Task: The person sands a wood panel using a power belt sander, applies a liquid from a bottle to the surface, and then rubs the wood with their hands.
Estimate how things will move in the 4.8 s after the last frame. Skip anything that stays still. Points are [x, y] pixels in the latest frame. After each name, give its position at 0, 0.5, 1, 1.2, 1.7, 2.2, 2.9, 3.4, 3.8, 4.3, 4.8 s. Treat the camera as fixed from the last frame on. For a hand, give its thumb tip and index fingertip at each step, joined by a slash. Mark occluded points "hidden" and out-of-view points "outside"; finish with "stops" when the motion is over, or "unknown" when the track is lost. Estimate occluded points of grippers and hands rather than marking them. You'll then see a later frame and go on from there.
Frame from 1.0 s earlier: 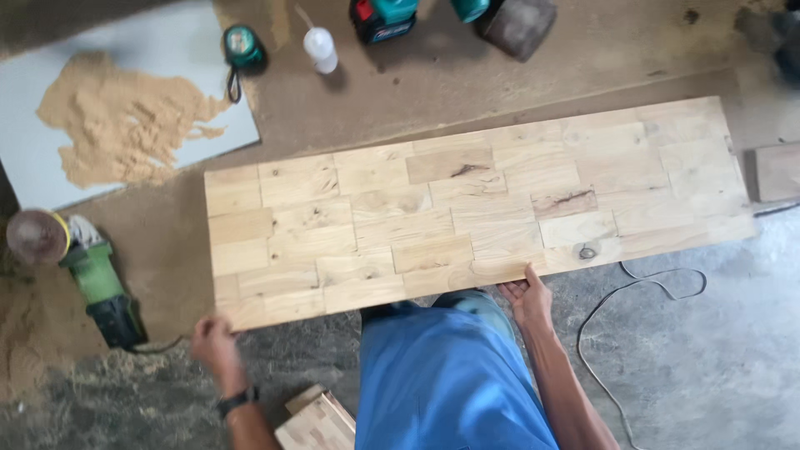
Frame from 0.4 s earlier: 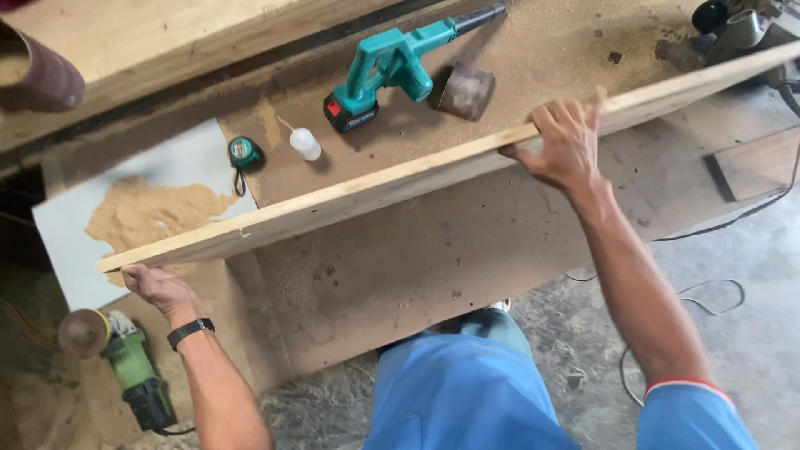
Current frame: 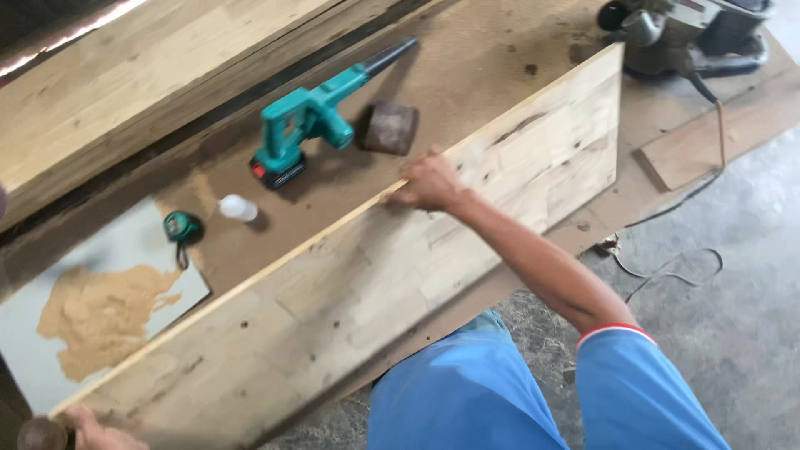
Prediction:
light wood panel: [394, 259] [417, 255] [419, 250] [429, 251] [389, 254] [377, 253] stops
left hand: [74, 392]/[105, 384] [176, 367]/[176, 374] outside [260, 433]/outside [233, 411]/[216, 419] [129, 337]/[131, 334] [170, 321]/[172, 321] [291, 267]/[285, 269] [287, 275]/[285, 267] [302, 282]/[287, 259] [136, 334]/[134, 330]
right hand: [383, 200]/[408, 184] [395, 196]/[415, 193] [554, 210]/[561, 194] [552, 231]/[581, 222] [490, 224]/[515, 202] [387, 260]/[399, 240] [390, 252]/[396, 239] [387, 247]/[391, 240] [386, 248]/[389, 241] [388, 248]/[392, 242] [393, 249]/[393, 239]

